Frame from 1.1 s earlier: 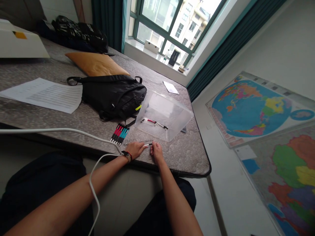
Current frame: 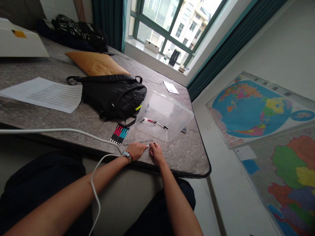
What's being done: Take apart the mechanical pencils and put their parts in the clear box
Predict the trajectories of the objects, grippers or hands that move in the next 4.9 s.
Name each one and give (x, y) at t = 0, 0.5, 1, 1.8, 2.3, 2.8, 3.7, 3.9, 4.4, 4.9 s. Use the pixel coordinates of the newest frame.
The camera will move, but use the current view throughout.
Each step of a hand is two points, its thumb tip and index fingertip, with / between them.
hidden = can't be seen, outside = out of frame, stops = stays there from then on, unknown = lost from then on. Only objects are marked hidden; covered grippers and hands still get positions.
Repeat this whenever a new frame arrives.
black pencil grip: (150, 145) (150, 145) (150, 146) (150, 145) (151, 146) (159, 143) (158, 143) (157, 143) (153, 145) (155, 146)
right hand: (152, 143)/(152, 147) (153, 142)/(153, 148) (151, 143)/(152, 147) (154, 144)/(153, 145) (153, 144)/(153, 146) (161, 143)/(162, 144) (161, 144)/(161, 144) (158, 144)/(158, 143) (151, 147)/(153, 148) (156, 145)/(159, 148)

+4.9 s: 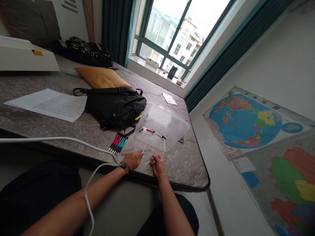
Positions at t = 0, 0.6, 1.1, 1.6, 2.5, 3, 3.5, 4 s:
right hand: (154, 155)/(157, 158) (156, 154)/(156, 155) (154, 154)/(154, 154) (153, 154)/(156, 154) (154, 154)/(154, 152) (151, 155)/(151, 155) (154, 154)/(155, 155) (150, 156)/(153, 159)

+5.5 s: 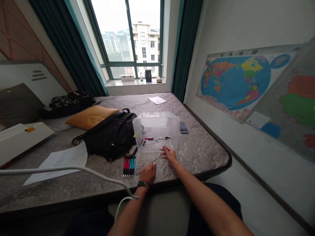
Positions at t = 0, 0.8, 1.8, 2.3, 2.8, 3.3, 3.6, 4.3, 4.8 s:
white mechanical pencil: (154, 163) (154, 164) (156, 161) (156, 161) (156, 161) (151, 158) (147, 157) (148, 158) (149, 159)
left hand: (154, 165)/(153, 167) (156, 167)/(154, 162) (152, 165)/(152, 163) (152, 165)/(152, 162) (151, 165)/(152, 163) (148, 162)/(149, 162) (145, 160)/(147, 162) stops
right hand: (162, 147)/(160, 150) (154, 163)/(157, 167) (160, 157)/(160, 160) (160, 157)/(160, 158) (159, 160)/(158, 159) (155, 160)/(156, 160) (156, 160)/(156, 158) (158, 153)/(159, 155) (156, 166)/(156, 167)

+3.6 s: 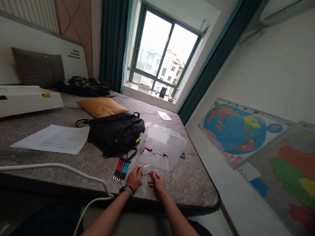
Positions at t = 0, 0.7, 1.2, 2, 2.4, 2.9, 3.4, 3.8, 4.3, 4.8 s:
white mechanical pencil: (144, 167) (145, 167) (145, 169) (141, 164) (142, 164) (148, 178) (161, 161) (156, 152) stops
left hand: (141, 169)/(143, 172) (141, 169)/(142, 172) (141, 170)/(142, 172) (139, 167)/(139, 169) (140, 168)/(140, 170) (148, 179)/(147, 180) (142, 171)/(141, 175) (140, 161)/(141, 164) (132, 151)/(138, 151) (136, 161)/(135, 163)
right hand: (152, 172)/(151, 171) (156, 166)/(155, 169) (148, 179)/(148, 180) (144, 182)/(145, 182) (152, 174)/(152, 178) (153, 175)/(152, 178) (159, 166)/(159, 166) (140, 176)/(134, 183) (132, 179)/(126, 179) (155, 172)/(153, 176)

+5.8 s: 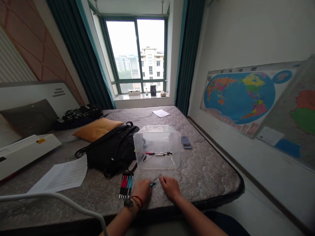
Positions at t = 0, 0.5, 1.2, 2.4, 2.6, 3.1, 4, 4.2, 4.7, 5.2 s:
teal mechanical pencil: (153, 184) (155, 183) (165, 186) (165, 183) stops
left hand: (148, 186)/(150, 187) (150, 188)/(153, 184) (164, 189)/(166, 185) (164, 185)/(165, 184) (166, 187)/(164, 183) (166, 187)/(164, 183) (166, 187)/(166, 186) (166, 186)/(166, 187) (164, 185)/(163, 186) (163, 184)/(163, 189)
right hand: (161, 177)/(163, 185) (160, 180)/(162, 185) (167, 179)/(166, 191) (167, 178)/(167, 187) (167, 179)/(168, 187) (168, 180)/(169, 187) (167, 179)/(167, 188) (166, 179)/(167, 189) (167, 179)/(168, 186) (167, 180)/(175, 188)

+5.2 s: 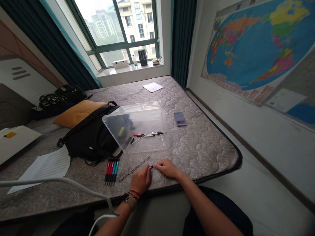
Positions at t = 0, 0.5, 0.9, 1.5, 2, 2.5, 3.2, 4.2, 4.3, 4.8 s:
teal mechanical pencil: (152, 167) (152, 167) (151, 167) (152, 161) (149, 160) (146, 162) (150, 169) stops
left hand: (150, 169)/(150, 173) (150, 169)/(150, 173) (149, 169)/(150, 167) (150, 170)/(148, 163) (150, 172)/(153, 166) (149, 170)/(151, 164) (152, 171)/(151, 166) (150, 170)/(152, 166) (150, 170)/(152, 167) (150, 170)/(150, 167)
right hand: (154, 165)/(162, 172) (153, 160)/(153, 164) (153, 166)/(154, 168) (159, 154)/(159, 157) (153, 164)/(149, 164) (154, 162)/(153, 165) (151, 165)/(154, 172) stops

